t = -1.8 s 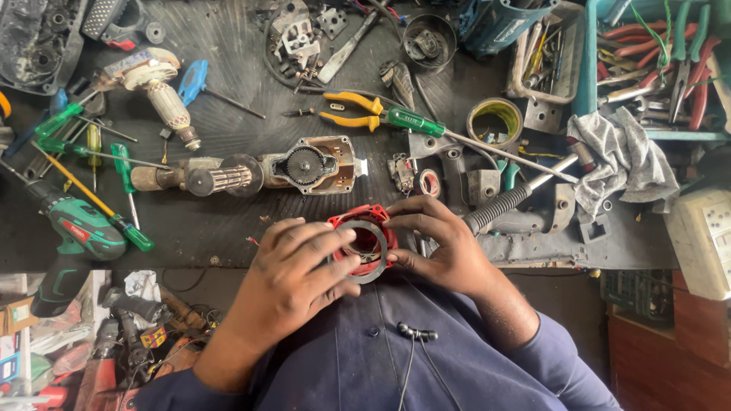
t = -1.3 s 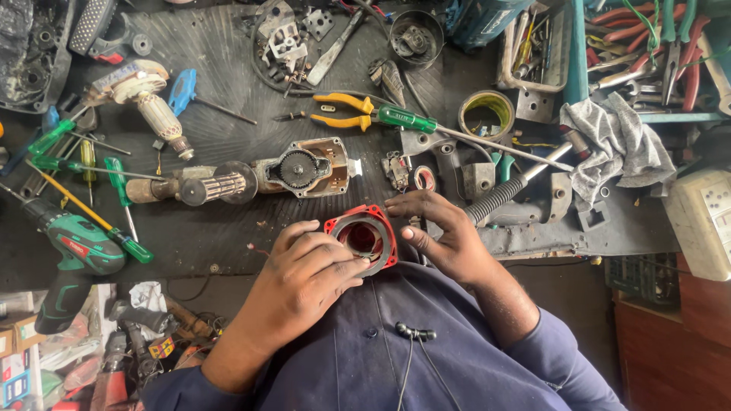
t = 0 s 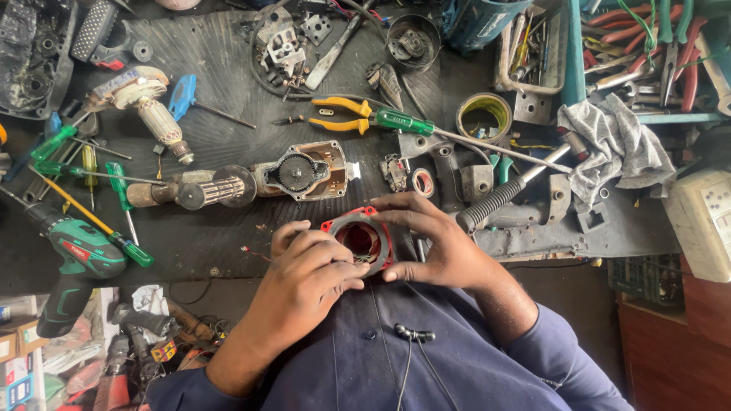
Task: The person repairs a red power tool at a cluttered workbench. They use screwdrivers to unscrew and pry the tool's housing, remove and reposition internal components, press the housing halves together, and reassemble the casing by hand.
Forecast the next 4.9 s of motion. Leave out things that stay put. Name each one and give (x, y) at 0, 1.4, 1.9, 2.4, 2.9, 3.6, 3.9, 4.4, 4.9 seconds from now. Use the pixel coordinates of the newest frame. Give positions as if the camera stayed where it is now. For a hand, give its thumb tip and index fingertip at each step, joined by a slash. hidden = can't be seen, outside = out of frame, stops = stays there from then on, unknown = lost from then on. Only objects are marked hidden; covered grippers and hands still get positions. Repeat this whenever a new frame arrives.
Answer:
left hand: (360, 286)/(362, 269) (344, 277)/(324, 231) (342, 278)/(312, 225) (328, 255)/(319, 244) (355, 287)/(351, 264) (338, 286)/(339, 277) (333, 280)/(332, 269) (336, 285)/(341, 272) (328, 249)/(319, 227)
right hand: (387, 279)/(377, 219) (383, 269)/(387, 246) (378, 281)/(374, 214) (390, 273)/(388, 248) (409, 246)/(405, 223) (399, 244)/(390, 214) (387, 264)/(368, 206) (392, 268)/(370, 214) (389, 267)/(376, 208)

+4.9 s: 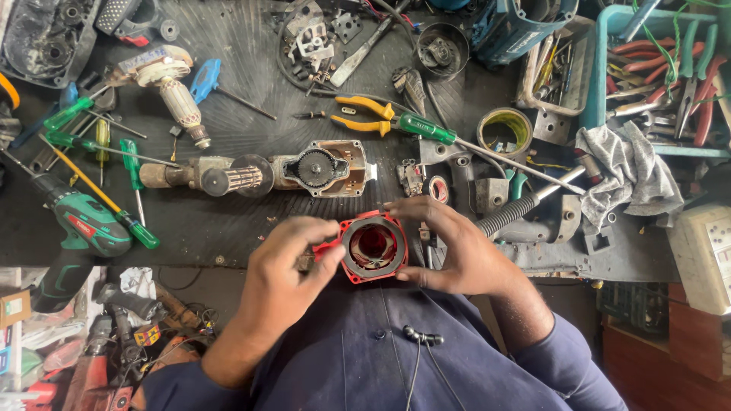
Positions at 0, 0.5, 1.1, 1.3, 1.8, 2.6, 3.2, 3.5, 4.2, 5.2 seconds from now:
red plastic motor housing: (372, 245) (374, 251) (375, 249) (374, 248) (374, 245) (371, 245) (379, 250) (381, 245) (376, 244) (375, 268)
grey plastic baffle ring: (373, 247) (374, 253) (376, 253) (374, 252) (374, 247) (371, 246) (381, 251) (384, 246) (380, 243) (376, 280)
left hand: (344, 249)/(337, 226) (356, 248)/(357, 219) (369, 230)/(363, 219) (362, 237)/(356, 212) (354, 249)/(356, 214) (355, 229)/(347, 219) (355, 255)/(370, 225) (363, 250)/(378, 228) (358, 228)/(356, 218) (358, 295)/(366, 234)
right hand: (402, 273)/(395, 213) (394, 248)/(382, 217) (393, 240)/(387, 222) (396, 247)/(383, 218) (396, 247)/(375, 211) (390, 230)/(389, 207) (408, 251)/(393, 215) (406, 241)/(394, 212) (395, 222)/(402, 212) (404, 289)/(379, 238)

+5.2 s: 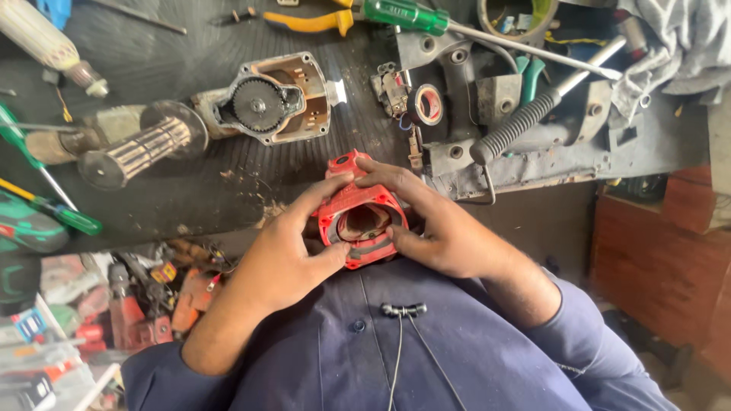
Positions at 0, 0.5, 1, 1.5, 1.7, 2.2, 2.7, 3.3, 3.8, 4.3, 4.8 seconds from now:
red plastic motor housing: (360, 217) (357, 208) (358, 212) (362, 213) (363, 213) (357, 212) (353, 198) (350, 194) (365, 198) (351, 199) (351, 199)
grey plastic baffle ring: (364, 228) (362, 214) (372, 247) (377, 257) (378, 258) (371, 247) (354, 198) (352, 197) (393, 220) (356, 230) (361, 277)
left hand: (346, 248)/(344, 174) (345, 237)/(337, 164) (359, 270)/(338, 192) (351, 274)/(345, 201) (353, 275)/(353, 204) (347, 259)/(325, 187) (374, 250)/(350, 239) (380, 253)/(341, 232) (361, 235)/(364, 191) (330, 234)/(327, 206) (324, 266)/(328, 254)
right hand: (399, 234)/(360, 179) (388, 219)/(356, 158) (402, 260)/(371, 196) (420, 259)/(377, 205) (416, 263)/(375, 209) (403, 262)/(372, 193) (350, 221)/(355, 148) (350, 203)/(340, 154) (344, 217)/(329, 166) (397, 253)/(396, 208) (406, 309)/(398, 270)

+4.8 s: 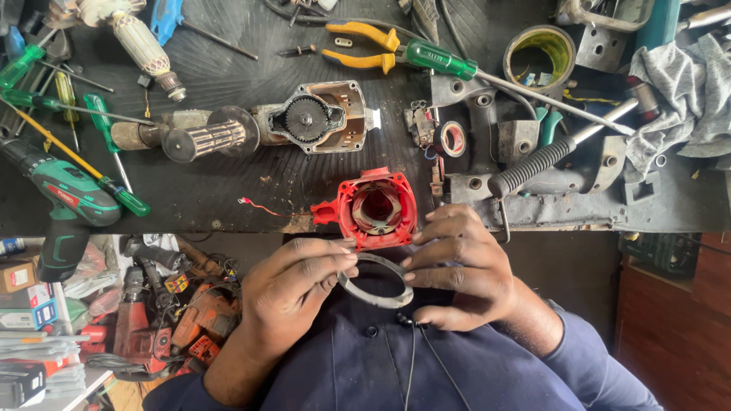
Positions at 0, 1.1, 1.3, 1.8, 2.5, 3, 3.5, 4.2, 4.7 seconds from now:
grey plastic baffle ring: (376, 280) (379, 217) (378, 215) (388, 214) (378, 215) (378, 214) (377, 213) (491, 165) (376, 226)
left hand: (343, 267)/(349, 253) (354, 211)/(342, 196) (357, 206)/(343, 197) (325, 214)/(326, 203) (344, 227)/(342, 202) (347, 212)/(343, 200) (337, 218)/(331, 194) (326, 215)/(331, 199) (333, 214)/(336, 198)
right hand: (415, 317)/(411, 277) (410, 229)/(425, 215) (406, 231)/(424, 210) (390, 263)/(398, 235) (380, 260)/(384, 221) (384, 251)/(373, 192) (381, 251)/(373, 182) (515, 206)/(508, 110) (385, 269)/(394, 193)

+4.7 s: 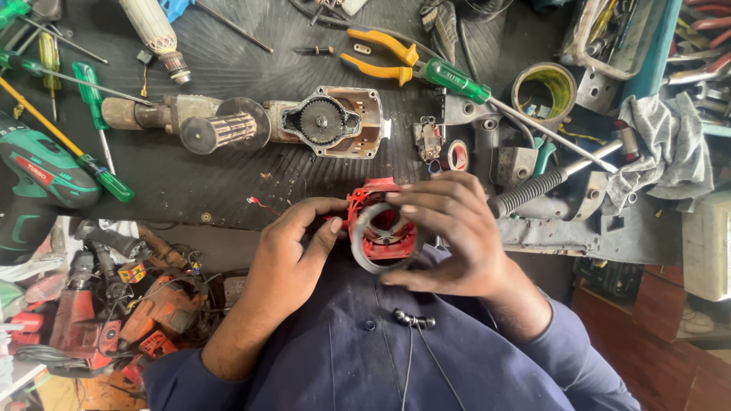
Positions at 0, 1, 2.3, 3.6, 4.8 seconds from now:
red plastic motor housing: (383, 220) (384, 220) (385, 226) (387, 223) (421, 261)
left hand: (339, 221)/(341, 205) (359, 223)/(343, 189) (364, 244)/(369, 193) (376, 201)/(370, 182) (399, 307)/(414, 236)
right hand: (387, 280)/(410, 208) (418, 226)/(427, 172) (410, 244)/(388, 183) (404, 202)/(389, 186) (503, 301)/(487, 271)

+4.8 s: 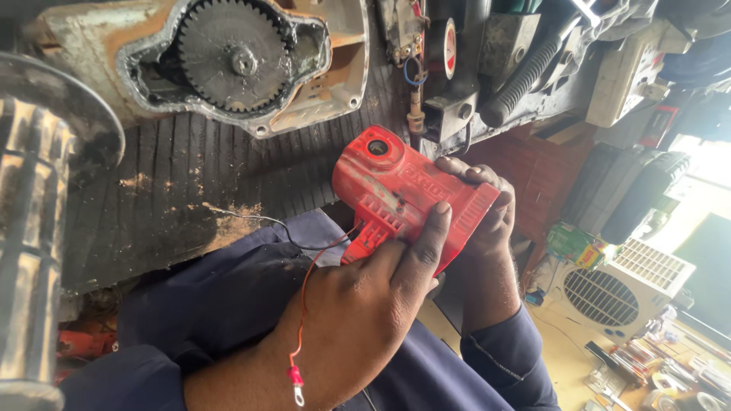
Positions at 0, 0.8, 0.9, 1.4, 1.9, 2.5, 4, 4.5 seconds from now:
left hand: (429, 286)/(438, 202) (372, 213)/(360, 136) (365, 198)/(353, 137) (380, 224)/(343, 131) unknown
right hand: (502, 213)/(483, 187) (470, 152)/(383, 119) (449, 158)/(374, 120) (415, 186)/(373, 116) (428, 133)/(402, 53) (488, 125)/(530, 45) (406, 305)/(458, 257) (449, 365)/(545, 333)

